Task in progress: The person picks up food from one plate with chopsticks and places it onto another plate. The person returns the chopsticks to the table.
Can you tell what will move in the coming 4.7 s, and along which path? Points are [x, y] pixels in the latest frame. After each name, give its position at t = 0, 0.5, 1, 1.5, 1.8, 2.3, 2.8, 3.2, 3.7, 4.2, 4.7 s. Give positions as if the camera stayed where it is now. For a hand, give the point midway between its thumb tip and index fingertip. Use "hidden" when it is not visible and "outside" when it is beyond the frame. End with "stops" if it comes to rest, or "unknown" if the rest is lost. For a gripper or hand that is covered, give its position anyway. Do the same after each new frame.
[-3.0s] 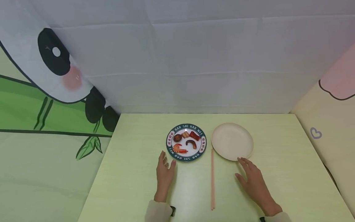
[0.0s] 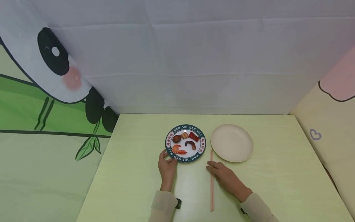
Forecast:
pair of pink chopsticks: [212, 181] [212, 181] [210, 181] [209, 182] [209, 183] [209, 183] [206, 185] [204, 184] [202, 184] stops

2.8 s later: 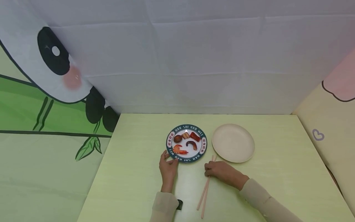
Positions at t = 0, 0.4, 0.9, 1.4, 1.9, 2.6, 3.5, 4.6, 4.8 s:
pair of pink chopsticks: [207, 186] [205, 185] [203, 185] [202, 184] [203, 182] [205, 177] [212, 164] [225, 159] [228, 162]
right hand: [203, 175] [201, 176] [201, 175] [201, 175] [203, 174] [204, 172] [208, 165] [210, 166] [210, 167]

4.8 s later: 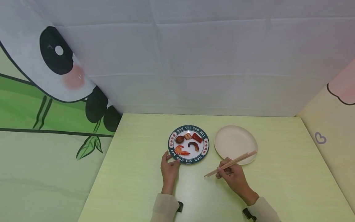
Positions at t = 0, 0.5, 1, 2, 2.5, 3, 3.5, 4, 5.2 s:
pair of pink chopsticks: [230, 164] [232, 172] [232, 172] [236, 174] [235, 173] [231, 174] [229, 171] [223, 167] [211, 159]
right hand: [212, 169] [208, 168] [210, 166] [213, 168] [211, 166] [208, 165] [206, 162] [201, 161] [193, 152]

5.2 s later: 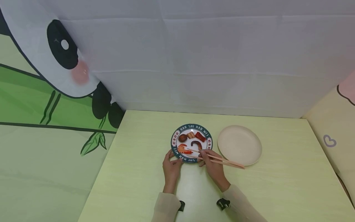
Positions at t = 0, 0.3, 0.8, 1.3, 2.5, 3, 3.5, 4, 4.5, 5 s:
pair of pink chopsticks: [214, 159] [213, 158] [211, 157] [210, 156] [205, 155] [204, 155] [205, 155] [208, 156] [213, 156] [216, 155]
right hand: [195, 151] [194, 150] [193, 149] [192, 149] [188, 149] [187, 148] [188, 148] [191, 148] [196, 148] [200, 147]

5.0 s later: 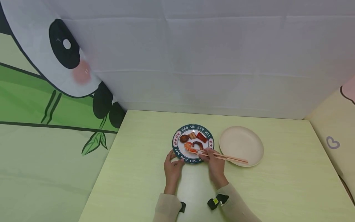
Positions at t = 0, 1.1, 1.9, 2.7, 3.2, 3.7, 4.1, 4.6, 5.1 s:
pair of pink chopsticks: [218, 155] [225, 157] [230, 159] [238, 160] [245, 160] [251, 162] [257, 163] [261, 164] [266, 164]
orange shrimp: [189, 148] [195, 146] [201, 145] [209, 143] [215, 143] [222, 142] [227, 142] [232, 142] [236, 141]
right hand: [202, 148] [209, 148] [215, 147] [223, 147] [229, 148] [235, 148] [240, 149] [245, 149] [249, 149]

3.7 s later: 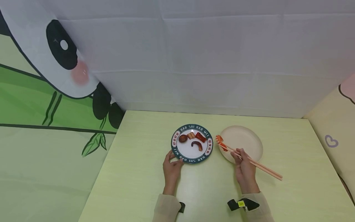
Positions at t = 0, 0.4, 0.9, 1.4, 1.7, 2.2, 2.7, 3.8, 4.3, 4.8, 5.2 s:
pair of pink chopsticks: [250, 161] [255, 162] [260, 163] [264, 163] [266, 163] [269, 162] [273, 162] [277, 162] stops
orange shrimp: [220, 142] [226, 142] [231, 142] [235, 141] [237, 141] [240, 139] [243, 139] [247, 141] stops
right hand: [234, 148] [239, 148] [243, 149] [247, 148] [249, 148] [252, 146] [256, 146] [259, 146] [260, 146] stops

